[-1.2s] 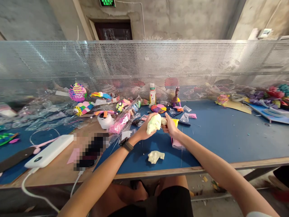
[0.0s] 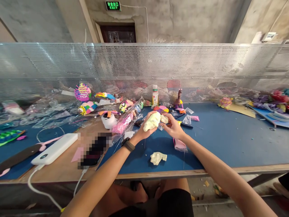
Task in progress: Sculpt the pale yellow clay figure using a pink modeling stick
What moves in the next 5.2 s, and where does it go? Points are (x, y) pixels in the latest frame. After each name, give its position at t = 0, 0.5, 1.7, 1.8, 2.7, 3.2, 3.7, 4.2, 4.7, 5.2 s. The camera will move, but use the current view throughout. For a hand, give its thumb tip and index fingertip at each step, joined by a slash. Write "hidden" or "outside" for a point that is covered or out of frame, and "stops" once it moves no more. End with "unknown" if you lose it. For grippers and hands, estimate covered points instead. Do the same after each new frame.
pale yellow clay figure: (153, 121) (156, 125) (157, 128) (156, 128) (156, 124) (156, 125) (156, 125) (155, 125) (153, 127) (154, 130)
left hand: (158, 127)/(157, 113) (159, 139)/(160, 112) (161, 120)/(160, 122) (162, 120)/(159, 121) (165, 128)/(158, 116) (164, 129)/(159, 119) (164, 129)/(160, 119) (164, 130)/(159, 118) (158, 121)/(158, 119) (157, 116)/(158, 121)
right hand: (160, 124)/(162, 117) (163, 122)/(162, 118) (161, 125)/(162, 120) (161, 124)/(161, 122) (160, 122)/(164, 121) (160, 126)/(163, 123) (163, 118)/(163, 120) (160, 125)/(160, 121) (158, 131)/(158, 126) (158, 130)/(158, 124)

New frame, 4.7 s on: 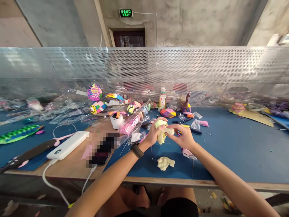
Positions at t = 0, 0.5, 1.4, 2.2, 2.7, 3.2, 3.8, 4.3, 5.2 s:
right hand: (166, 134)/(166, 129) (166, 134)/(165, 127) (168, 129)/(169, 126) (168, 132)/(167, 124) (167, 130)/(169, 127) (168, 130)/(168, 125) (168, 127)/(167, 126) (169, 125)/(167, 126) (170, 126)/(168, 123)

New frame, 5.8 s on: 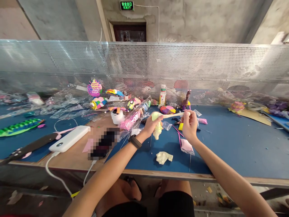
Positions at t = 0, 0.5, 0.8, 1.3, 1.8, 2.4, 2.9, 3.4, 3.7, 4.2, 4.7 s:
pale yellow clay figure: (157, 124) (155, 121) (155, 119) (155, 120) (153, 121) (150, 119) (156, 122) (156, 122) (157, 123) (158, 125) (158, 129)
thin pale yellow clay strip: hidden hidden hidden (177, 119) (170, 135) (166, 145) stops
left hand: (164, 115)/(160, 118) (162, 114)/(157, 114) (164, 117)/(157, 113) (164, 118)/(157, 114) (153, 109)/(156, 114) (150, 108)/(153, 111) (162, 115)/(158, 114) (163, 118)/(159, 115) (164, 118)/(160, 115) (164, 118)/(163, 117) (163, 117)/(166, 120)
right hand: (186, 112)/(185, 113) (195, 105)/(192, 107) (174, 115)/(171, 118) (183, 111)/(182, 115) (168, 122)/(165, 124) (162, 134)/(159, 136) (169, 120)/(166, 117) (167, 120)/(165, 120) (169, 121)/(166, 125) (169, 120)/(165, 119) (166, 126)/(166, 123)

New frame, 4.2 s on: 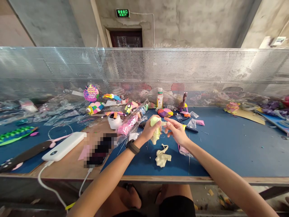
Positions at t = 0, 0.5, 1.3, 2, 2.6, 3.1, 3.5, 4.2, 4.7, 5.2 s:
left hand: (161, 121)/(160, 120) (161, 120)/(164, 123) (163, 121)/(160, 120) (158, 117)/(162, 124) (160, 118)/(164, 130) (162, 125)/(156, 117) (162, 127)/(155, 118) (157, 124)/(157, 118) (159, 125)/(158, 119) (159, 126)/(158, 120)
right hand: (166, 123)/(162, 122) (164, 129)/(163, 126) (165, 119)/(162, 124) (165, 127)/(162, 123) (164, 128)/(162, 124) (163, 126)/(162, 122) (163, 129)/(162, 124) (161, 129)/(160, 124) (159, 130)/(159, 126) (163, 125)/(162, 130)

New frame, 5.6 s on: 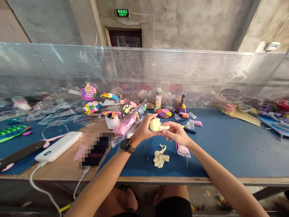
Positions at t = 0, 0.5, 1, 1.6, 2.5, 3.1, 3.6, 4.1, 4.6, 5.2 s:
left hand: (163, 134)/(157, 117) (157, 125)/(158, 121) (157, 126)/(159, 125) (155, 124)/(160, 123) (159, 126)/(158, 120) (156, 124)/(160, 123) (156, 125)/(161, 125) (157, 123)/(155, 116) (161, 125)/(155, 117) (162, 127)/(157, 119)
right hand: (161, 133)/(160, 128) (160, 133)/(160, 127) (162, 129)/(160, 129) (163, 123)/(161, 126) (162, 129)/(160, 128) (162, 123)/(161, 127) (164, 125)/(162, 129) (163, 123)/(160, 125) (163, 125)/(161, 129) (164, 120)/(161, 123)

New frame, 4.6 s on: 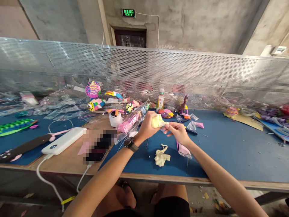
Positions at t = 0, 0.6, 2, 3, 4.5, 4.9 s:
pale yellow clay figure: (157, 122) (158, 123) (155, 118) (152, 119) stops
small pale yellow clay lump: (162, 159) (162, 159) (162, 159) (162, 159) (162, 148) (161, 147)
thin pale yellow clay strip: (163, 148) (163, 148) (163, 148) (162, 143) (164, 138) (165, 138)
left hand: (163, 124)/(158, 117) (164, 127)/(160, 118) (161, 123)/(157, 115) (152, 112)/(153, 112) (154, 113)/(156, 111) (154, 114)/(156, 112)
right hand: (166, 124)/(163, 129) (166, 120)/(163, 123) (167, 123)/(166, 128) (161, 145)/(161, 144) (158, 138)/(165, 142) (159, 138)/(165, 143)

